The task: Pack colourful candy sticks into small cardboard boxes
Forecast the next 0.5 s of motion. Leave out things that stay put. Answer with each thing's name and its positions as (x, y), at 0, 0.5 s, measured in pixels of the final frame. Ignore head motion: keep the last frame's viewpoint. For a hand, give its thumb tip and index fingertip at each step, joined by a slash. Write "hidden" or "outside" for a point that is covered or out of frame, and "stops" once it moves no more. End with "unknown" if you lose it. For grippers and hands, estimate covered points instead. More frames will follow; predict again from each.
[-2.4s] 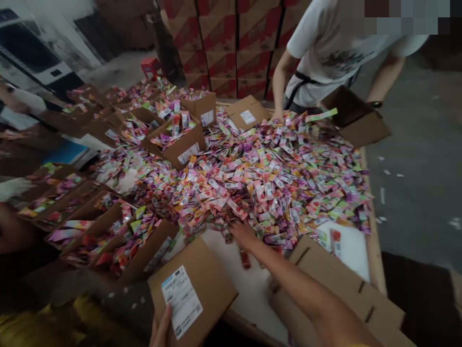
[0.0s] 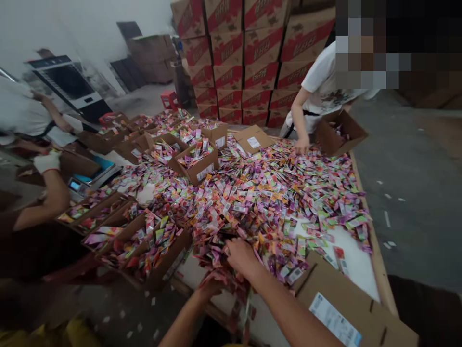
bunch of colourful candy sticks: (225, 262) (232, 253)
left hand: (225, 274)/(222, 275) (217, 264)/(217, 242)
right hand: (233, 256)/(226, 248) (252, 262)/(253, 238)

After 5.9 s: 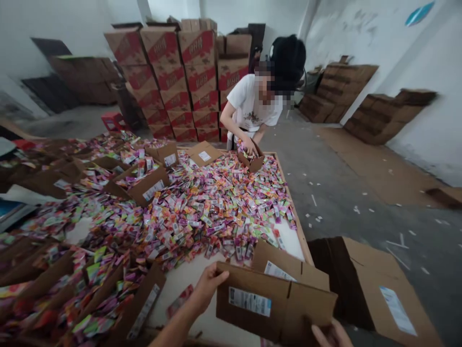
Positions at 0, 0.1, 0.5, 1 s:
folding cardboard box with white label: (274, 304) (245, 311) (212, 322) outside
left hand: (231, 274)/(230, 275) (211, 280)/(210, 283) (182, 299)/(184, 279) (195, 322)/(191, 292)

